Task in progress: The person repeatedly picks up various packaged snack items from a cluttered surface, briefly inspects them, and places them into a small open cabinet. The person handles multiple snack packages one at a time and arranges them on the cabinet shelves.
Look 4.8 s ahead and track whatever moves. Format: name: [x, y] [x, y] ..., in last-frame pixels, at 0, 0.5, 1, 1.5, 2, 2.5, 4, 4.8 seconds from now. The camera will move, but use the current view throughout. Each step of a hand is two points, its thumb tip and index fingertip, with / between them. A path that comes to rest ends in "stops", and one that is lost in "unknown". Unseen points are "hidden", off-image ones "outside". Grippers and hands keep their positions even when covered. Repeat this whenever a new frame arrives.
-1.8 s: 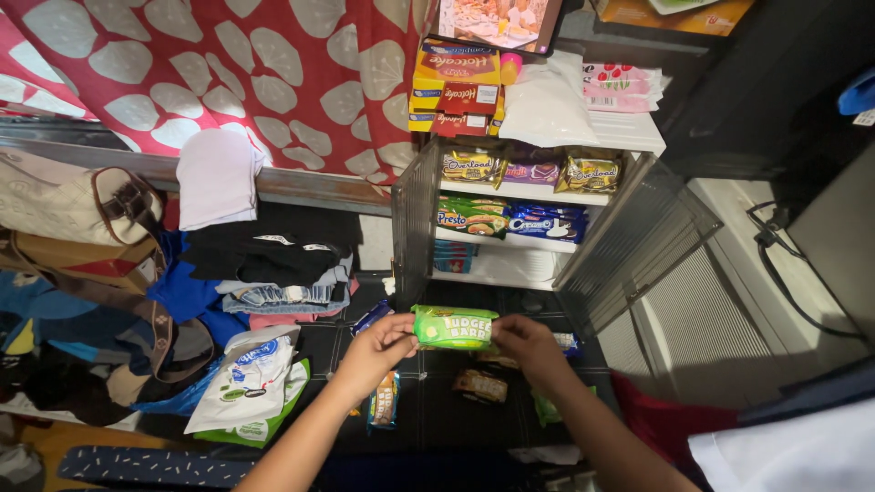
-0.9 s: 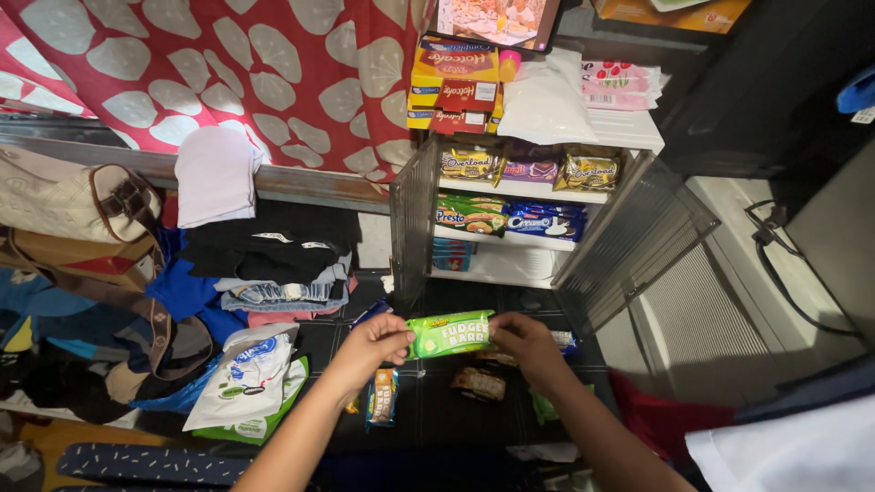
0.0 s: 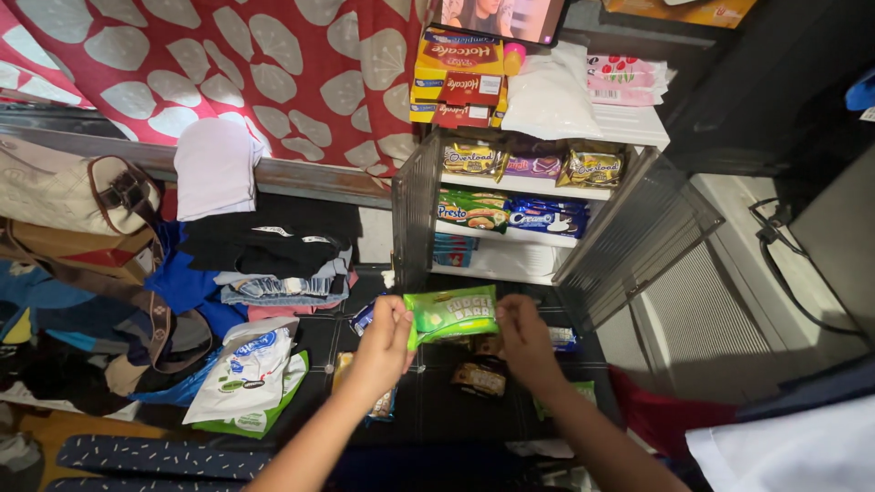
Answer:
green Fudgee Barr packet: [451, 313] [460, 309] [454, 320] [457, 326] [458, 328] [455, 325] [573, 419] [542, 418]
left hand: [413, 317]/[406, 320] [414, 307]/[424, 307] [436, 331]/[440, 318] [442, 339]/[444, 322] [432, 319]/[445, 321] [428, 311]/[443, 305] [425, 371]/[428, 362] [397, 372]/[398, 362]
right hand: [498, 312]/[498, 309] [510, 309]/[505, 305] [497, 313]/[497, 298] [478, 327]/[478, 322] [494, 312]/[474, 318] [500, 307]/[473, 324] [595, 437]/[596, 429] [555, 372]/[556, 366]

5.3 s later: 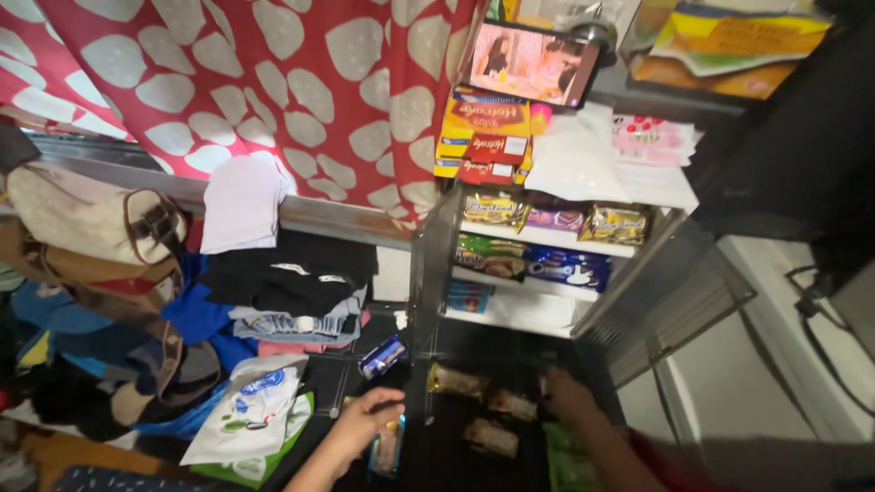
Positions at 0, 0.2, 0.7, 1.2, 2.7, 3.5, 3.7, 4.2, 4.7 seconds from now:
dark blue Fudgee Barr packet: [529, 384] [511, 384] [459, 417] [453, 414] [465, 384] [474, 392] [478, 393] [478, 394] [487, 391]
left hand: [400, 410]/[403, 400] [424, 412]/[428, 400] [440, 417]/[447, 403] [428, 403]/[439, 388] [419, 386]/[426, 382] [422, 399]/[427, 397] [428, 406]/[431, 404] [434, 397]/[436, 398] [445, 394]/[451, 397]
right hand: [546, 402]/[552, 382] [508, 403]/[515, 365] [463, 427]/[476, 382] [500, 400]/[494, 387] [520, 372]/[513, 375] [529, 374]/[524, 381] [537, 373]/[527, 381] [533, 368]/[523, 376] [545, 368]/[536, 372]

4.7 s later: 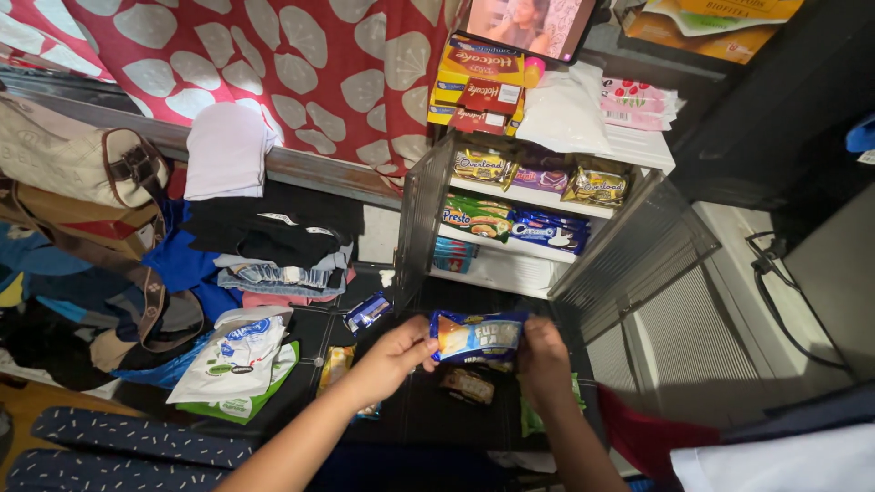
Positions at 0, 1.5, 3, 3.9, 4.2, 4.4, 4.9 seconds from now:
dark blue Fudgee Barr packet: [479, 338] [480, 328] [445, 442] [449, 431] stops
teal and orange Fudgee Barr packet: [368, 409] [368, 409] [375, 398] [427, 381] [453, 371] [465, 357] [469, 350]
left hand: [437, 343]/[443, 347] [431, 349]/[438, 346] [388, 423]/[371, 400] [415, 409]/[423, 369] [438, 390]/[438, 343] [427, 360]/[430, 357] [428, 351]/[427, 349]
right hand: [532, 325]/[524, 329] [532, 324]/[523, 322] [458, 436]/[458, 436] [468, 386]/[465, 384] [485, 367]/[475, 365] [504, 356]/[493, 349] [520, 344]/[493, 338]

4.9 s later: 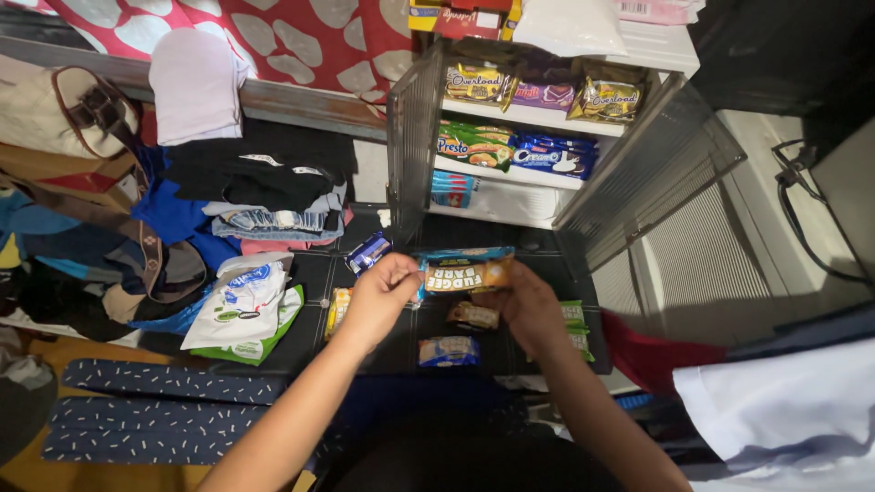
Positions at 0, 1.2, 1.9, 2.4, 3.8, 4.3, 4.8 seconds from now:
teal and orange Fudgee Barr packet: [463, 275] [460, 272] [444, 284] [466, 297] [452, 342] stops
dark blue Fudgee Barr packet: [366, 253] [366, 253] [366, 253] [366, 253] [366, 253] [380, 284] [452, 285]
left hand: [421, 278]/[420, 276] [414, 272]/[415, 256] [422, 281]/[424, 260] [451, 319]/[444, 308] [369, 296]/[356, 273] [351, 290]/[362, 297] [408, 303]/[414, 290]
right hand: [516, 266]/[489, 261] [509, 276]/[505, 275] [501, 284]/[496, 280] [462, 307]/[453, 306] [495, 341]/[497, 334] [459, 313]/[458, 300] [472, 298]/[470, 287]

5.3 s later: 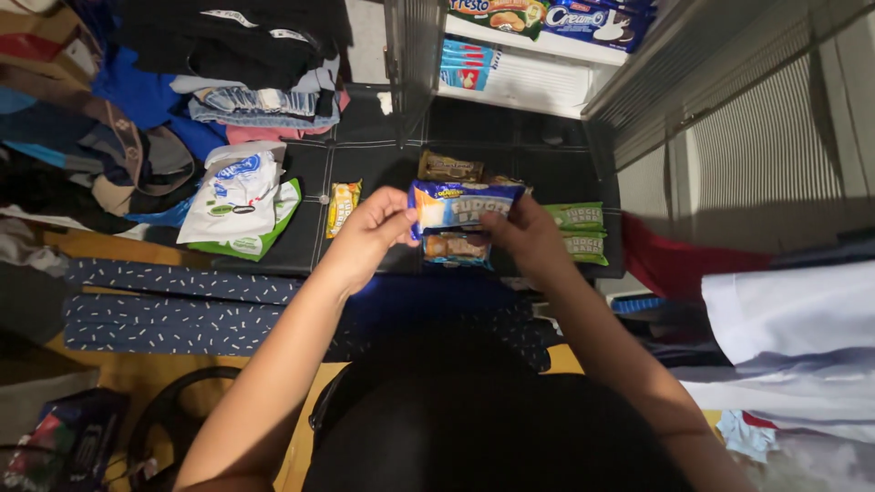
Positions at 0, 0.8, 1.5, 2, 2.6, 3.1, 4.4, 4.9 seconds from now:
dark blue Fudgee Barr packet: [463, 208] [457, 207] [448, 206] [453, 208] [448, 208] [385, 226] [375, 223] [375, 223]
yellow Fudgee Barr packet: [343, 208] [343, 208] [343, 208] [343, 208] [343, 208] [343, 208] [343, 208] [420, 199]
left hand: [414, 213]/[418, 211] [434, 209]/[438, 193] [422, 203]/[425, 191] [408, 192]/[425, 185] [399, 196]/[409, 188] [374, 231]/[372, 225] [325, 215]/[320, 214] [401, 196]/[393, 183]
right hand: [486, 216]/[485, 198] [497, 206]/[487, 201] [499, 207]/[490, 194] [499, 208]/[479, 212] [494, 206]/[471, 208] [473, 221]/[465, 219] [491, 207]/[480, 210] [461, 202]/[464, 183]

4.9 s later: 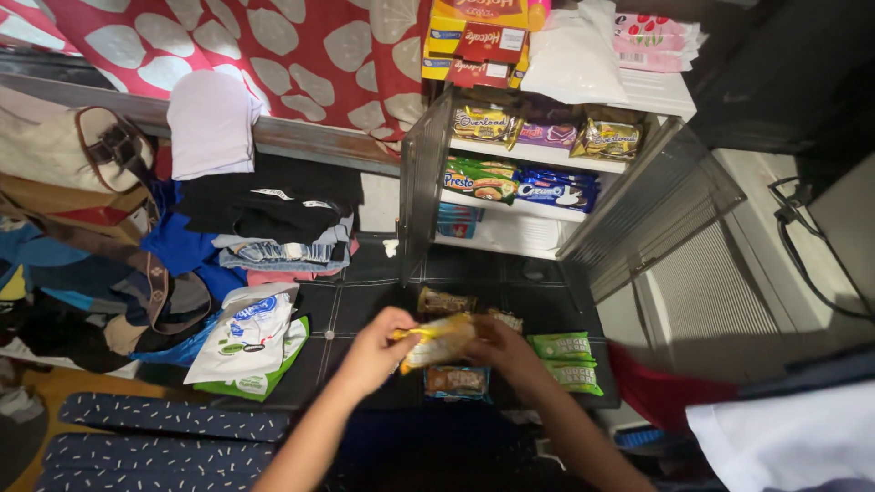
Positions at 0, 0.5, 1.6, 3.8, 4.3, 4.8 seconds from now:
yellow Fudgee Barr packet: [437, 342] [458, 337] [456, 330] [432, 312] [427, 312] [419, 321]
left hand: [418, 338]/[411, 327] [448, 341]/[454, 328] [417, 311]/[439, 312] [414, 315]/[422, 305] [406, 315]/[414, 306] [403, 321]/[412, 310]
right hand: [472, 342]/[472, 325] [483, 335]/[477, 330] [492, 327]/[492, 332] unknown

